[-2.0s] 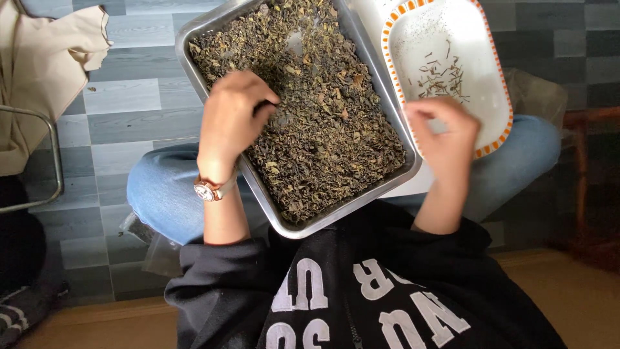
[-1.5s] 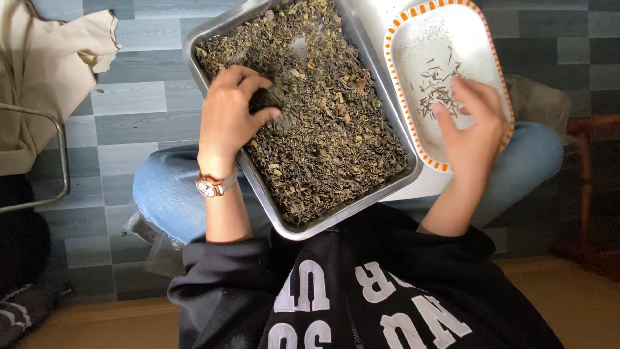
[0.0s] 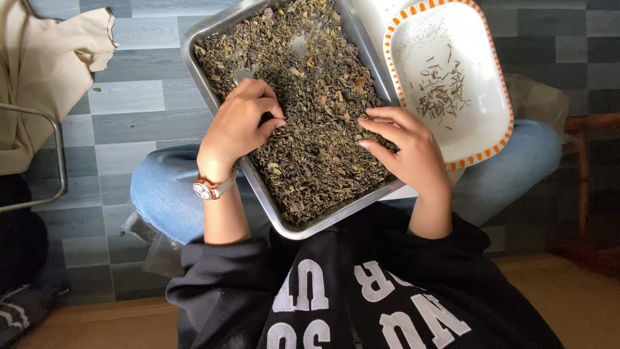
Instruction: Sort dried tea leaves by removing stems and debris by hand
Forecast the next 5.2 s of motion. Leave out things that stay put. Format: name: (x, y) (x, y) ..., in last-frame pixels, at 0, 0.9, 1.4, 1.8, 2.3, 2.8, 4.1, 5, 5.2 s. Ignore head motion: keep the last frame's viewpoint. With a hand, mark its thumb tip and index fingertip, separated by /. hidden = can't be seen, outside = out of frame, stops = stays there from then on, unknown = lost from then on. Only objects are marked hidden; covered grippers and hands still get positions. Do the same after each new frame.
small brown tea stem: hidden (316, 156) (345, 144) (349, 135) (350, 141) (352, 139) hidden hidden hidden
left hand: (279, 125)/(279, 120) (306, 151)/(307, 151) (261, 130)/(264, 126) (266, 134)/(267, 128) (269, 121)/(270, 116) (268, 117)/(265, 115) (277, 122)/(281, 116) (276, 125)/(270, 105) (289, 156)/(292, 115)
right hand: (363, 138)/(358, 121) (326, 161)/(325, 161) (355, 146)/(350, 145) (357, 136)/(352, 133) (354, 139)/(351, 139) (357, 137)/(355, 136) (404, 114)/(405, 114) (367, 181)/(364, 132) (356, 178)/(353, 118)

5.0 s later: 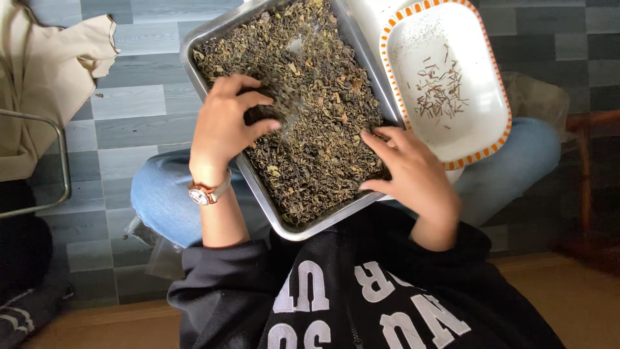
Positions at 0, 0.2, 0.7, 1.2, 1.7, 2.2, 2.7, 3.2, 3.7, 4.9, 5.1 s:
handful of dried tea leaves: hidden (317, 146) (319, 147) (323, 134) hidden hidden hidden hidden hidden hidden hidden
left hand: (275, 127)/(269, 107) (288, 158)/(291, 117) (306, 163)/(324, 121) (295, 135)/(314, 114) (295, 128)/(305, 125) (312, 168)/(321, 159) (307, 166)/(315, 158) (280, 125)/(291, 122) (279, 122)/(285, 118) (340, 145)/(348, 140) (360, 143)/(368, 135)
right hand: (365, 181)/(362, 132) (355, 178)/(351, 118) (339, 161)/(325, 131) (352, 146)/(348, 123) (358, 156)/(351, 148) (355, 146)/(349, 143) (335, 150)/(330, 149) (368, 128)/(361, 109) (357, 128)/(352, 124) (370, 136)/(364, 134) (373, 141)/(367, 137)

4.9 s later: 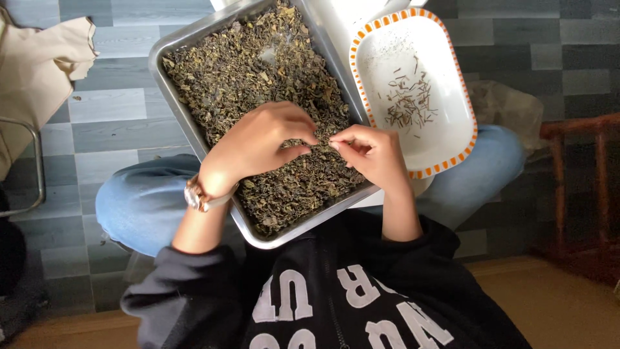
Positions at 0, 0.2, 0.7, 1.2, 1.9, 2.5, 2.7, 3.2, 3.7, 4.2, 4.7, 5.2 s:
left hand: (308, 153)/(316, 148) (327, 151)/(335, 144) (322, 158)/(327, 156) (305, 139)/(309, 135) (294, 142)/(293, 139) (298, 138)/(300, 138) (288, 143)/(295, 138) (263, 142)/(276, 124) (148, 91)/(113, 68) (206, 80)/(197, 64) (300, 168)/(311, 151) (273, 127)/(277, 118)
right hand: (339, 144)/(333, 142) (341, 148)/(335, 145) (330, 157)/(328, 155) (384, 114)/(387, 109) (382, 118)/(391, 98) (385, 118)/(386, 108) (365, 131)/(372, 123) (285, 192)/(286, 156) (300, 164)/(297, 160) (329, 163)/(325, 135) (314, 168)/(316, 146) (313, 156)/(310, 143)

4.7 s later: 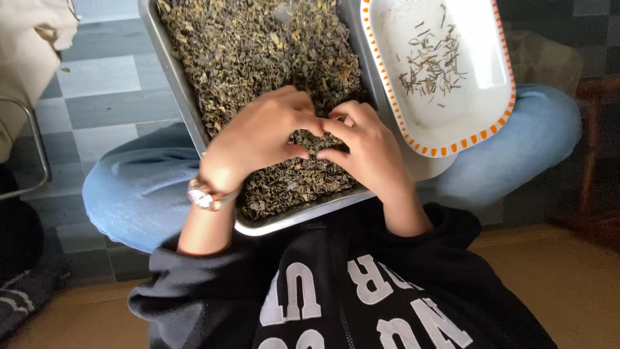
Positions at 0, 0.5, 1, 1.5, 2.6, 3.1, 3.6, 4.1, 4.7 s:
left hand: (304, 153)/(316, 133) (272, 105)/(277, 94) (286, 128)/(296, 111) (282, 128)/(291, 116) (309, 126)/(309, 120) (306, 120)/(307, 120) (300, 115)/(304, 110) (311, 115)/(315, 104) (308, 119)/(311, 114)
right hand: (321, 150)/(322, 125) (320, 137)/(316, 123) (328, 129)/(324, 116) (332, 137)/(335, 141) (402, 89)/(403, 83) (352, 107)/(349, 98) (341, 121)/(344, 124) (341, 110)/(337, 111) (337, 117)/(332, 120)

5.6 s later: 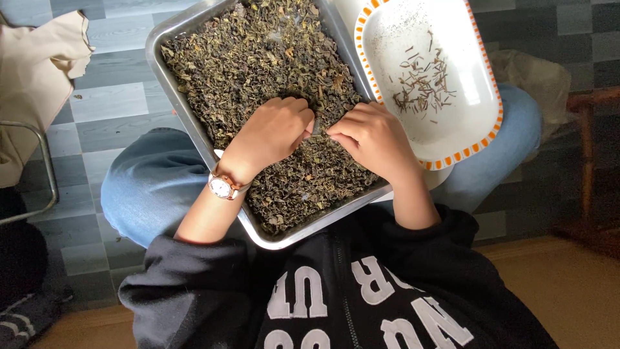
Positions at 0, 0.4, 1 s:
left hand: (306, 133)/(304, 130) (308, 133)/(308, 129) (302, 107)/(305, 116)
right hand: (334, 133)/(333, 137) (331, 132)/(330, 133) (357, 118)/(362, 120)

